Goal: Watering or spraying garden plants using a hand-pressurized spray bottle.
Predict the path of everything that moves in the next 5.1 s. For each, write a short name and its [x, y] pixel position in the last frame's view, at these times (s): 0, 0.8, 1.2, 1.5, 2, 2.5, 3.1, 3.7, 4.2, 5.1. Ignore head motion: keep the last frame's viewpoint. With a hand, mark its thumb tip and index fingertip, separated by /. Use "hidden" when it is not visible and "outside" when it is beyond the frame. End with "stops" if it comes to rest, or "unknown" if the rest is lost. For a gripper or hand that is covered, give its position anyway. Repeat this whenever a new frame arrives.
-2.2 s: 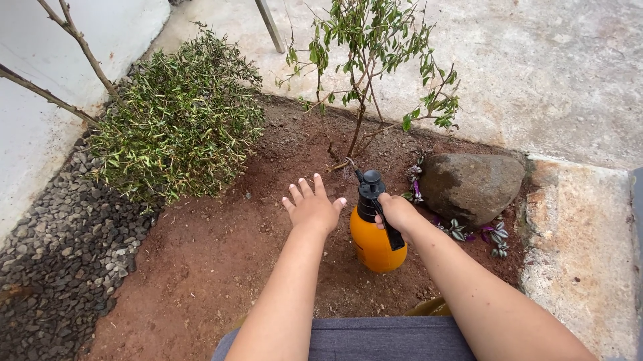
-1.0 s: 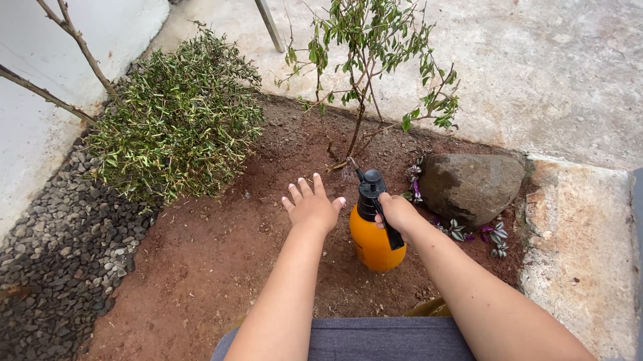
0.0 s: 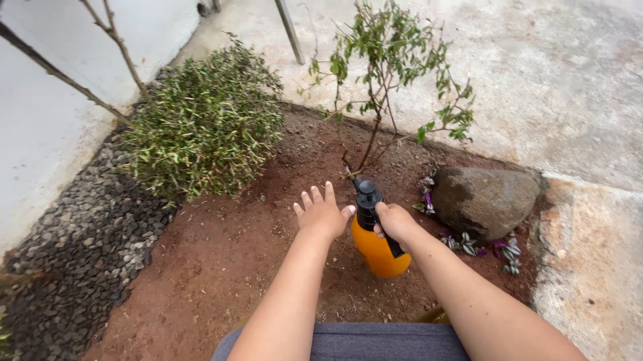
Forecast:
orange pump spray bottle with black top: [379, 236] [338, 248] [393, 237] [422, 242] [438, 238] [443, 230] [436, 227] [427, 230] [427, 244] [429, 249]
left hand: [352, 209]/[326, 182] [333, 195]/[329, 186] [376, 192]/[369, 182] [400, 197]/[392, 183] [406, 205]/[393, 187] [393, 205]/[378, 187] [384, 205]/[370, 187] [382, 206]/[367, 189] stops
right hand: [377, 206]/[372, 220] [350, 210]/[343, 226] [409, 202]/[400, 211] [449, 202]/[438, 208] [473, 200]/[465, 204] [471, 191]/[464, 195] [466, 185]/[457, 192] [457, 185]/[448, 198] [450, 195]/[444, 206] [447, 199]/[442, 210]

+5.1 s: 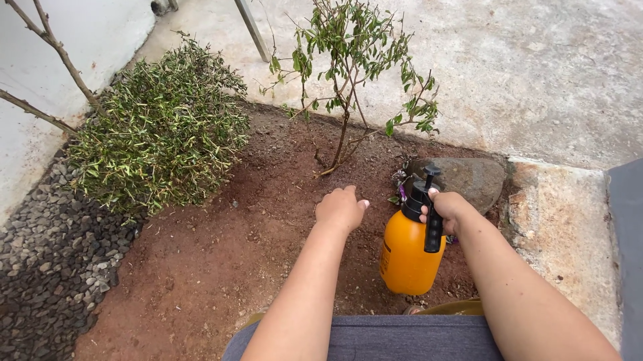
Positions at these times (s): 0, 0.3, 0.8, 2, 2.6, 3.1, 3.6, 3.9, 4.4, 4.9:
orange pump spray bottle with black top: [414, 241] [413, 240] [414, 241] [371, 237] [366, 236] [361, 227] [364, 232] [369, 235] [371, 235] [376, 235]
left hand: [366, 203]/[351, 188] [366, 203]/[350, 189] [365, 203]/[349, 189] [369, 193]/[358, 195] [352, 164]/[355, 176] [358, 167]/[358, 174] [360, 168]/[359, 172] [357, 181]/[356, 185] [358, 187]/[356, 191] [359, 224]/[342, 203]
right hand: [429, 190]/[425, 201] [430, 190]/[425, 200] [429, 191]/[423, 201] [375, 206]/[373, 221] [366, 207]/[365, 224] [366, 202]/[364, 218] [373, 204]/[368, 218] [372, 204]/[369, 217] [373, 204]/[370, 218] [381, 201]/[377, 212]

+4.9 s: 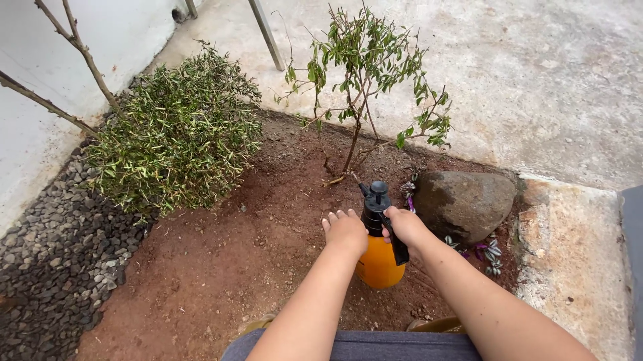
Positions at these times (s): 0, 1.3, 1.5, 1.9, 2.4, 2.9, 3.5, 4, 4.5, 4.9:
orange pump spray bottle with black top: [380, 245] [412, 236] [411, 237] [404, 257] [414, 288] [418, 292] [398, 287] [373, 266] [331, 267] [334, 254]
left hand: [363, 233]/[347, 211] [370, 226]/[351, 205] [370, 226]/[352, 205] [374, 227]/[355, 206] [404, 244]/[387, 221] [386, 237]/[369, 216] [369, 233]/[353, 214] [321, 240]/[305, 221] [276, 257]/[257, 240] [305, 231]/[293, 217]
right hand: [386, 211]/[382, 222] [439, 201]/[430, 205] [439, 202]/[430, 206] [436, 218]/[427, 222] [458, 255]/[449, 256] [456, 254]/[448, 254] [424, 245]/[415, 247] [377, 226]/[371, 236] [352, 214]/[344, 228] [337, 226]/[333, 239]

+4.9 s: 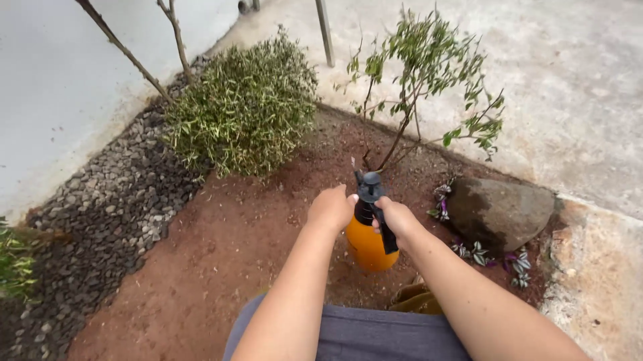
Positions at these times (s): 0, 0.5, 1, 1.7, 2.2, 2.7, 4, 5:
orange pump spray bottle with black top: [372, 229] [332, 222] [326, 231] stops
left hand: [352, 200]/[340, 188] [314, 214]/[305, 200] [295, 219]/[286, 206] [296, 222]/[286, 209] [298, 218]/[289, 205] [295, 220]/[284, 208] [299, 219]/[286, 204] [303, 221]/[292, 206]
right hand: [377, 203]/[372, 215] [335, 224]/[333, 220] [337, 241]/[345, 230] [349, 192]/[355, 189] [347, 222]/[340, 201] [344, 225]/[339, 202] [346, 211]/[342, 203] [345, 213]/[339, 230]

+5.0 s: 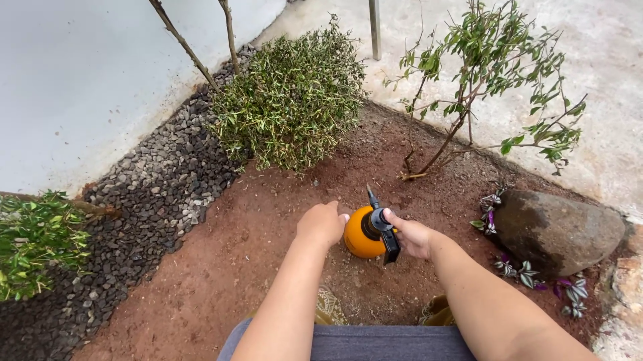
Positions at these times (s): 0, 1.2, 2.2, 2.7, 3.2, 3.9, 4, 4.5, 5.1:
orange pump spray bottle with black top: [369, 230] [367, 229] [359, 228] [366, 227] [409, 239] [459, 254] [456, 254] [416, 237] [343, 225]
left hand: [344, 216]/[334, 200] [344, 219]/[335, 203] [342, 220]/[332, 206] [350, 217]/[339, 201] [380, 212]/[367, 196] [391, 216]/[376, 199] [388, 216]/[373, 199] [344, 222]/[330, 208] [307, 242]/[296, 237]
right hand: [386, 211]/[377, 227] [379, 237]/[381, 232] [359, 239]/[360, 243] [372, 223]/[365, 233] [444, 205]/[433, 211] [478, 212]/[467, 227] [475, 210]/[464, 227] [417, 204]/[412, 222] [350, 199]/[346, 218]

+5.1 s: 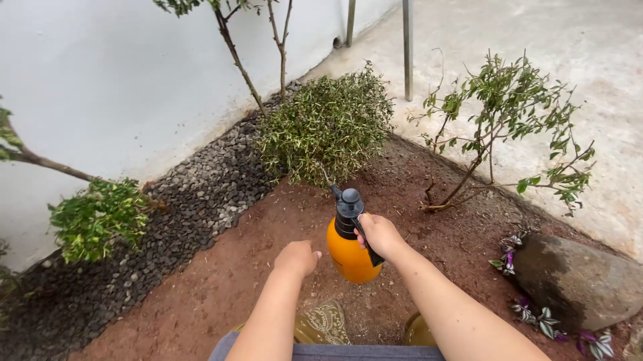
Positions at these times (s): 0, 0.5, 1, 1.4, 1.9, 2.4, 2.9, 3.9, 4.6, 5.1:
orange pump spray bottle with black top: [354, 241] [372, 245] [341, 237] [366, 250] [361, 222] [361, 232] [347, 227] [357, 240] stops
left hand: [319, 253]/[310, 248] [327, 235]/[317, 220] [327, 229]/[318, 214] [329, 225]/[318, 210] [329, 225]/[318, 211] [320, 228]/[309, 215] [317, 231]/[306, 219] [323, 227]/[311, 215] [323, 222]/[306, 205] [323, 225]/[307, 207]
right hand: [362, 217]/[357, 234] [370, 222]/[367, 240] [355, 218]/[351, 235] [369, 223]/[366, 241] [380, 208]/[373, 224] [371, 211]/[367, 229] [367, 205]/[358, 221] [371, 215]/[367, 233] [368, 217]/[368, 237] [367, 219]/[367, 238]

